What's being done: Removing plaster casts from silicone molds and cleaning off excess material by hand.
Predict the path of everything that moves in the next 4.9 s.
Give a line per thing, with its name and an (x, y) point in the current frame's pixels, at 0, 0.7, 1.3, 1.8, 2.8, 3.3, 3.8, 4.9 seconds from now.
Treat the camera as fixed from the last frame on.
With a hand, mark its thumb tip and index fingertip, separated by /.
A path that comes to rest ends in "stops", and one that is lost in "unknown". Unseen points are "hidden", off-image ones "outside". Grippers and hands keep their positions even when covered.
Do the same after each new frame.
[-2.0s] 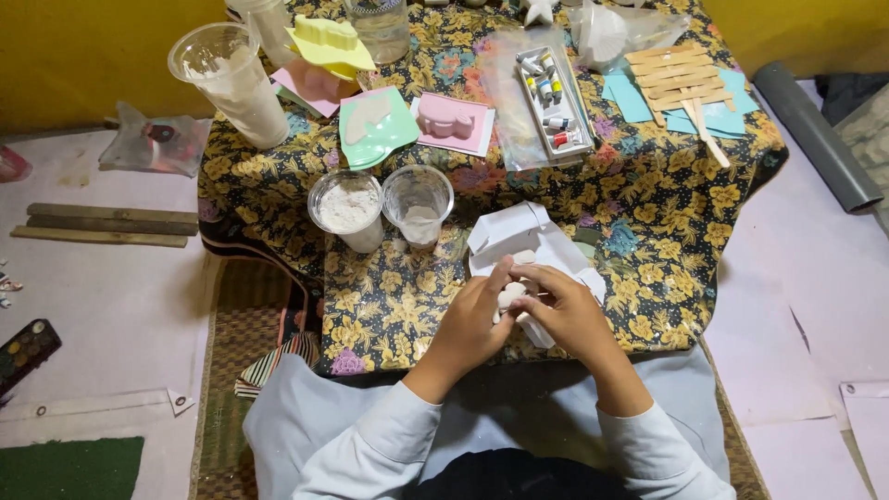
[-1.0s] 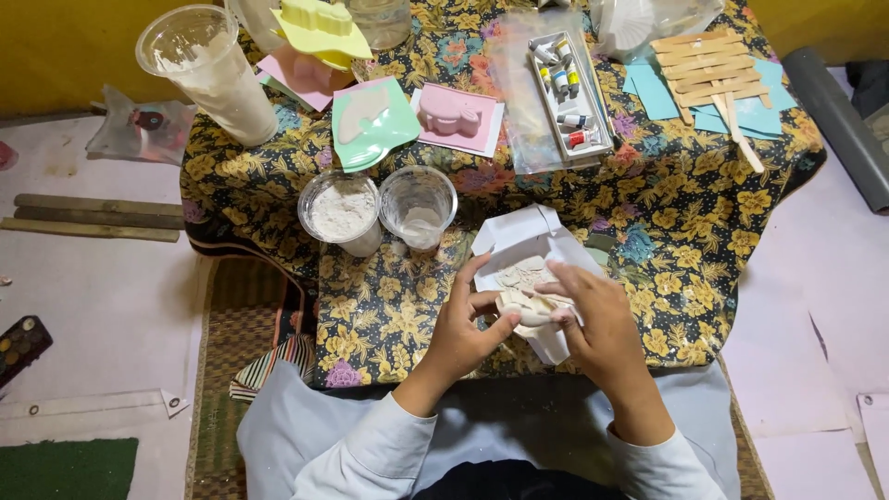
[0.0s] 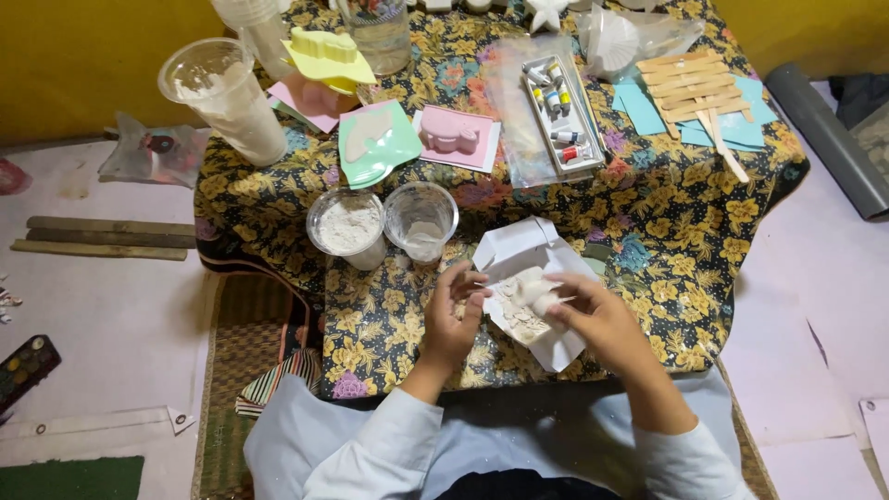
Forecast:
small white plaster seahorse cast: (539, 293) (474, 8) (463, 43) (462, 30) (464, 42) stops
white paper card: (493, 147) (493, 147) (493, 147) (493, 147) (493, 147) (493, 147) (493, 147) (520, 176)
left hand: (481, 292)/(470, 261) (480, 295)/(485, 285) (485, 294)/(488, 283) (484, 292)/(488, 280) (476, 285)/(484, 275) (476, 283)/(483, 270) (473, 284)/(482, 269) (468, 284)/(478, 275)
right hand: (550, 312)/(545, 279) (477, 7)/(477, 19) (464, 32)/(484, 27) (460, 28)/(486, 16) (590, 274)/(591, 259) (481, 166)/(469, 112) (466, 181)/(444, 124) (565, 174)/(551, 159)

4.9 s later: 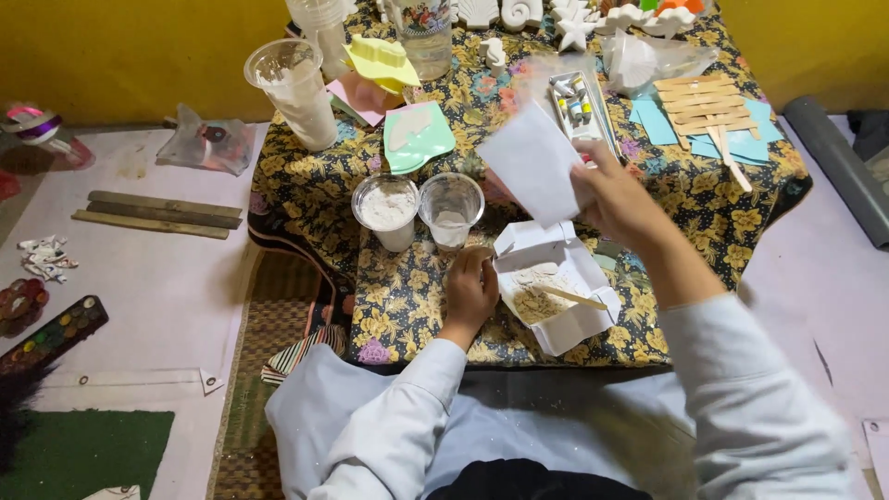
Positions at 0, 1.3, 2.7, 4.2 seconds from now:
pink silicone fish mold: hidden (524, 265) (531, 271) (524, 286)
white paper card: (535, 164) (647, 206) (669, 111) (669, 111)
white plaster fish cast: hidden (524, 263) (532, 270) (525, 286)
left hand: (485, 259)/(494, 252) (503, 256)/(512, 225) (513, 256)/(503, 254) (509, 259)/(519, 274)
right hand: (573, 161)/(562, 150) (650, 243)/(661, 233) (560, 264)/(555, 263) (553, 275)/(540, 293)

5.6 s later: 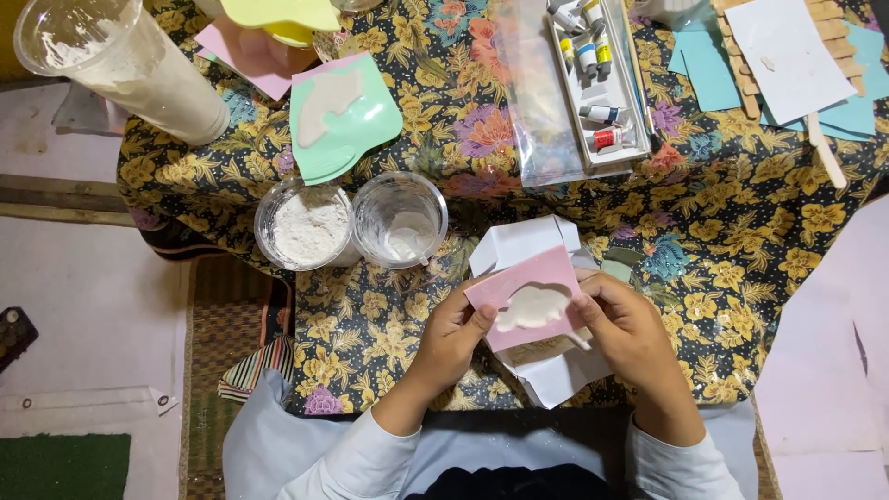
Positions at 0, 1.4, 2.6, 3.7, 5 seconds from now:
pink silicone fish mold: (528, 299) (535, 298) (538, 339) (514, 354) (514, 315)
white plaster fish cast: (533, 307) (531, 305) (533, 342) (507, 357) (512, 317)
left hand: (487, 305)/(503, 280) (516, 316)/(505, 312) (516, 327)/(522, 344) (496, 310)/(506, 322) (456, 303)/(475, 308)
right hand: (576, 302)/(575, 324) (582, 296)/(569, 307) (557, 314)/(553, 326) (532, 328)/(530, 331) (573, 299)/(565, 325)

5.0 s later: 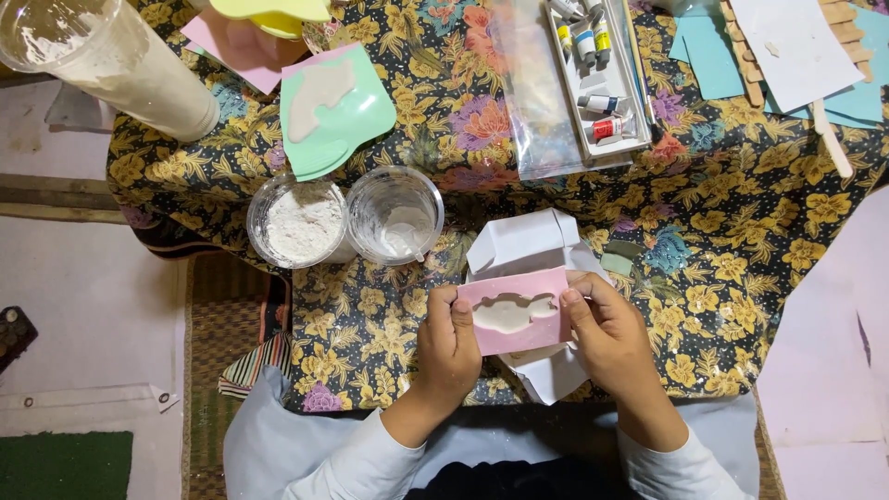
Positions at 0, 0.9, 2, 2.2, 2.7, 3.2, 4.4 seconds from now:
pink silicone fish mold: (513, 311) (526, 306) (564, 249) (557, 242) (560, 277) (535, 263) (536, 274)
white plaster fish cast: (511, 314) (521, 306) (568, 253) (559, 255) (544, 261) (529, 266) (536, 277)
left hand: (454, 300)/(474, 304) (468, 284)/(477, 308) (553, 258)/(537, 242) (546, 257)/(539, 249) (534, 269)/(534, 276) (499, 229)/(513, 244) (495, 224)/(510, 243)
right hand: (573, 294)/(565, 322) (579, 279)/(571, 311) (612, 246)/(599, 243) (587, 253)/(586, 249) (596, 294)/(589, 279) (568, 263)/(562, 278) (583, 259)/(578, 272)

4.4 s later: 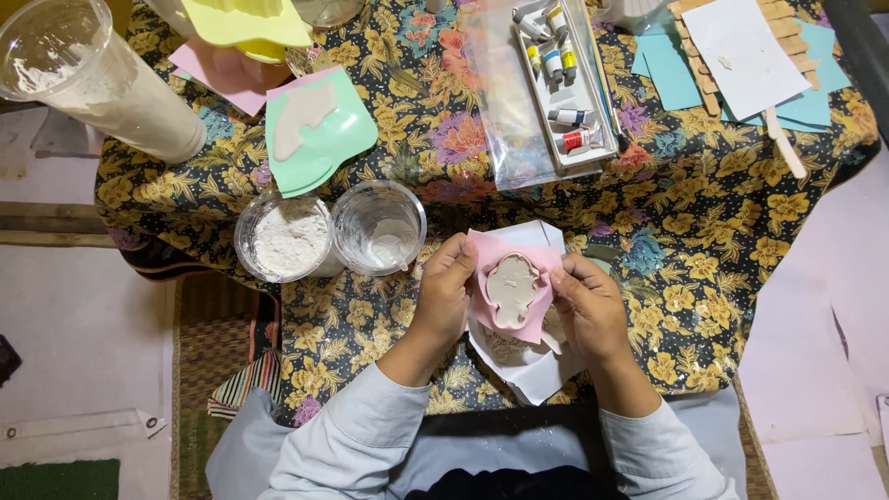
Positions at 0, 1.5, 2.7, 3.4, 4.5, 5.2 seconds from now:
pink silicone fish mold: (513, 286) (554, 298) (534, 257) (541, 275) (538, 278) (536, 280)
white plaster fish cast: (513, 289) hidden (534, 261) (540, 277) stops
left hand: (471, 240)/(485, 257) (518, 282)/(516, 285) (482, 252)/(489, 278) (487, 254)/(489, 283) (486, 253)/(481, 280) (485, 251)/(481, 275)
right hand: (558, 270)/(553, 283) (564, 278)/(561, 268) (588, 275)/(566, 289) (597, 257)/(575, 255) (596, 265)/(571, 264) (589, 267)/(575, 281)

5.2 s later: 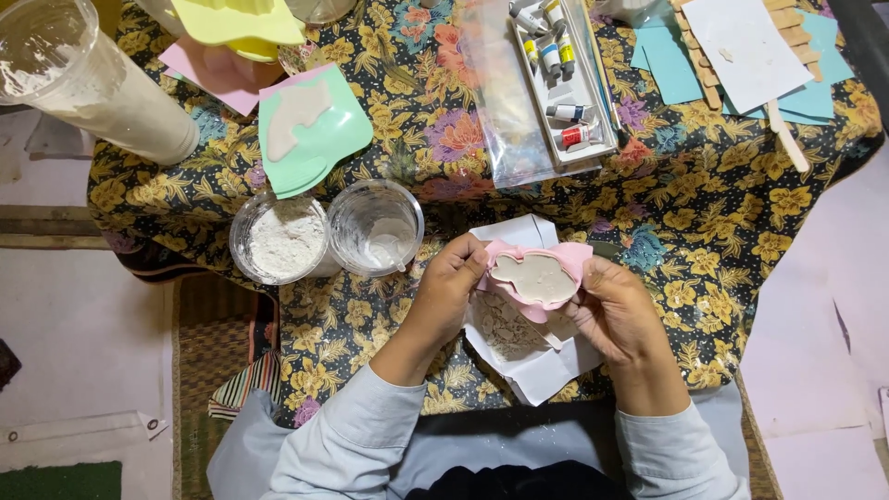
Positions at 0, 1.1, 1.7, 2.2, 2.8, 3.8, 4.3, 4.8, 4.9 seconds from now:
pink silicone fish mold: (536, 278) (531, 281) (531, 281) (533, 283) (582, 265) (574, 263) (617, 263) stops
white plaster fish cast: (535, 276) (531, 270) (532, 270) (536, 272) (556, 263) (511, 261) (522, 305) (516, 301) (515, 303)
left hand: (485, 249)/(480, 273) (478, 246)/(476, 264) (476, 245)/(476, 264) (478, 247)/(478, 264) (491, 247)/(507, 250) (498, 261)/(516, 236) (496, 301)/(537, 243) (484, 290)/(530, 249) (482, 291)/(530, 248)
right hand: (589, 264)/(576, 278) (586, 269)/(560, 271) (584, 267)/(557, 268) (586, 263)/(554, 261) (612, 265)/(587, 248) (581, 298)/(571, 292) (671, 268)/(652, 252) (658, 265)/(643, 246) (664, 266)/(649, 245)

